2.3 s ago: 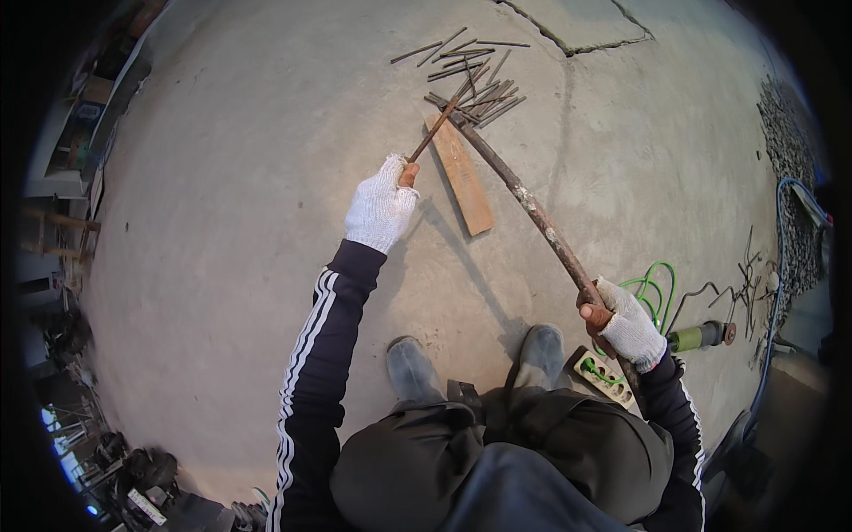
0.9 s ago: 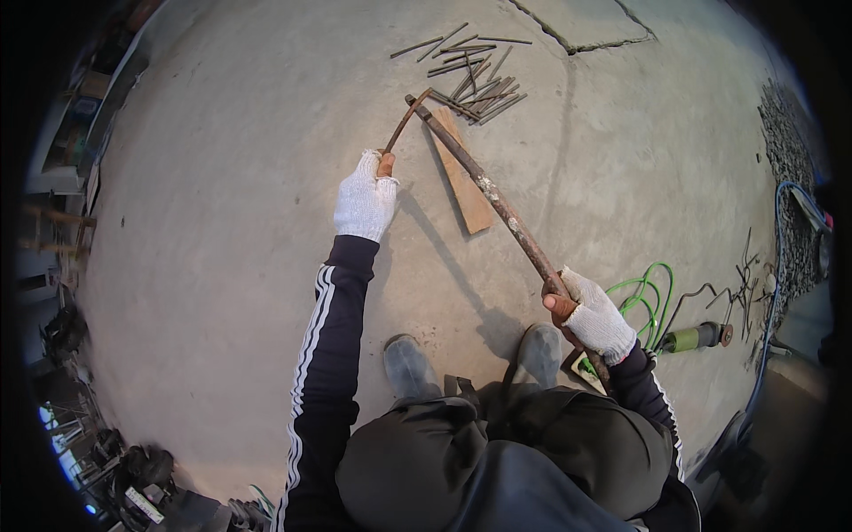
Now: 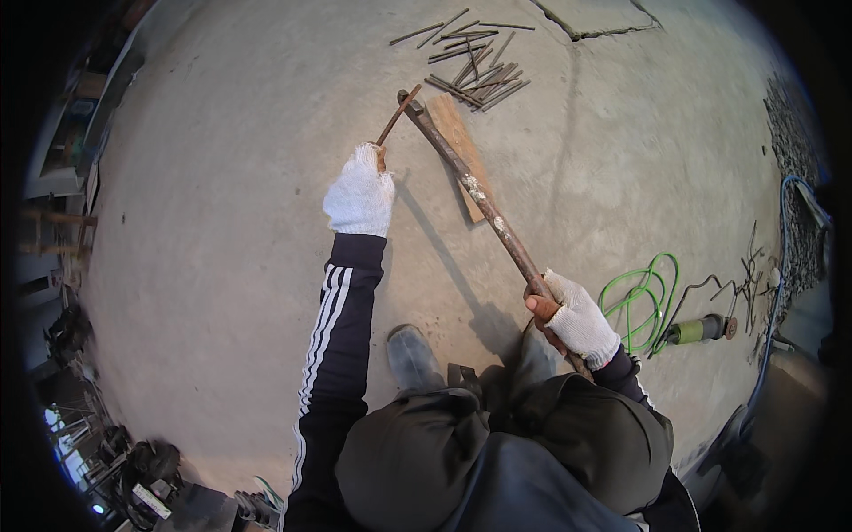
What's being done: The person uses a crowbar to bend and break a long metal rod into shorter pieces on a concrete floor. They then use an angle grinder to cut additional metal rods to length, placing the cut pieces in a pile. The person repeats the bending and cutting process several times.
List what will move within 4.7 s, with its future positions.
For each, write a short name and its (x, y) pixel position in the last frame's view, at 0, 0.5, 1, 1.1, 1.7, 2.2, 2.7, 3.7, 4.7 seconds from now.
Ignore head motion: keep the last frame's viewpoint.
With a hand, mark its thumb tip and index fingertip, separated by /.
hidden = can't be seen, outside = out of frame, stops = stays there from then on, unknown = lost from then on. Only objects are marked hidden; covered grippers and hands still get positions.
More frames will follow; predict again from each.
long rusty crowbar: (493, 217) (492, 205) (490, 201) (487, 199) (434, 197) (467, 222) (456, 220) (424, 201) (435, 219)
short rusty metal rod: (395, 117) (395, 106) (399, 106) (393, 109) (341, 141) (330, 227) (335, 246) (345, 269) (339, 252)
left hand: (381, 152)/(372, 152) (402, 143)/(403, 150) (395, 145)/(411, 158) (392, 147)/(408, 158) (357, 163)/(370, 165) (329, 246)/(325, 251) (337, 272)/(329, 266) (337, 264)/(345, 260) (337, 246)/(337, 245)
right hand: (529, 297)/(538, 306) (521, 292)/(537, 294) (526, 288)/(542, 290) (525, 284)/(542, 285) (477, 260)/(495, 248) (511, 288)/(528, 278) (494, 285)/(514, 280) (458, 245)/(466, 232) (462, 254)/(463, 245)

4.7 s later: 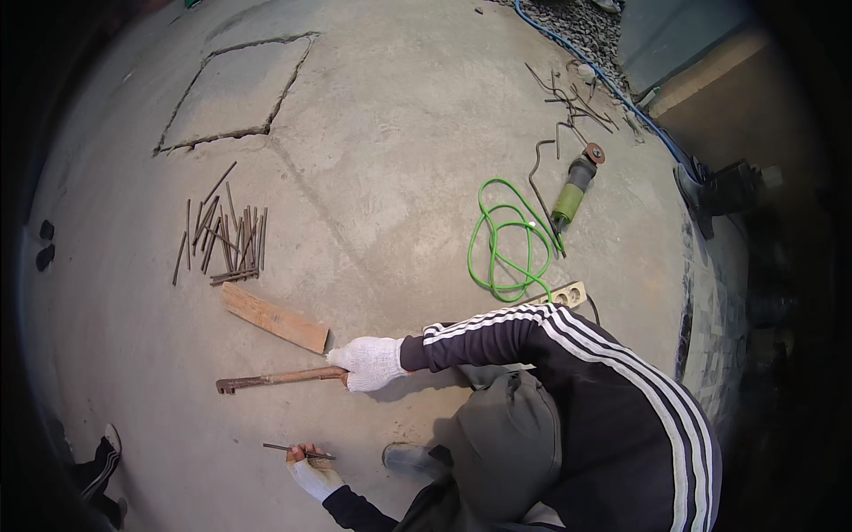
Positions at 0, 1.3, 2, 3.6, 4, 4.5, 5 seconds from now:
long rusty crowbar: (313, 375) (329, 372) (321, 372) (632, 187) (624, 181) stops
short rusty metal rod: (298, 451) (295, 339) (232, 362) hidden hidden hidden hidden
left hand: (292, 450)/(292, 447) (305, 357)/(300, 359) (234, 349)/(230, 347) (193, 309)/(192, 293) (375, 277)/(382, 262) (418, 284)/(415, 278) (485, 334)/(485, 308)
right hand: (352, 377)/(348, 369) (392, 303)/(392, 297) (395, 374)/(383, 362) (625, 209)/(634, 210) (587, 249)/(592, 249) (585, 248)/(587, 247) (514, 335)/(513, 324)

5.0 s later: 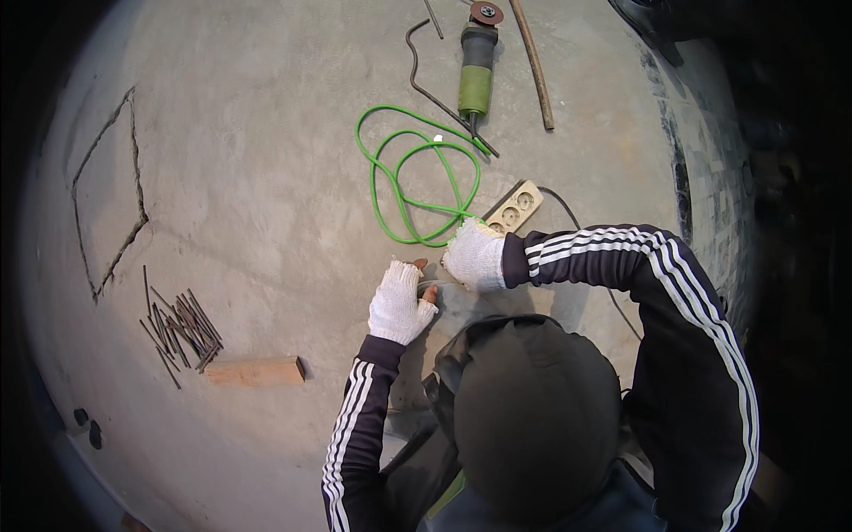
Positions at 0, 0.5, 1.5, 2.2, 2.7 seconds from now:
beige power strip: (503, 219) (490, 242) (475, 280) (468, 264) (483, 259)
left hand: (434, 293)/(423, 265) (463, 291)/(452, 264) (477, 298)/(452, 275) (440, 260)/(451, 255) (467, 284)/(451, 259)
right hand: (471, 274)/(465, 261) (472, 291)/(471, 275) (391, 260)/(380, 226) (496, 257)/(474, 244) (513, 260)/(498, 242)

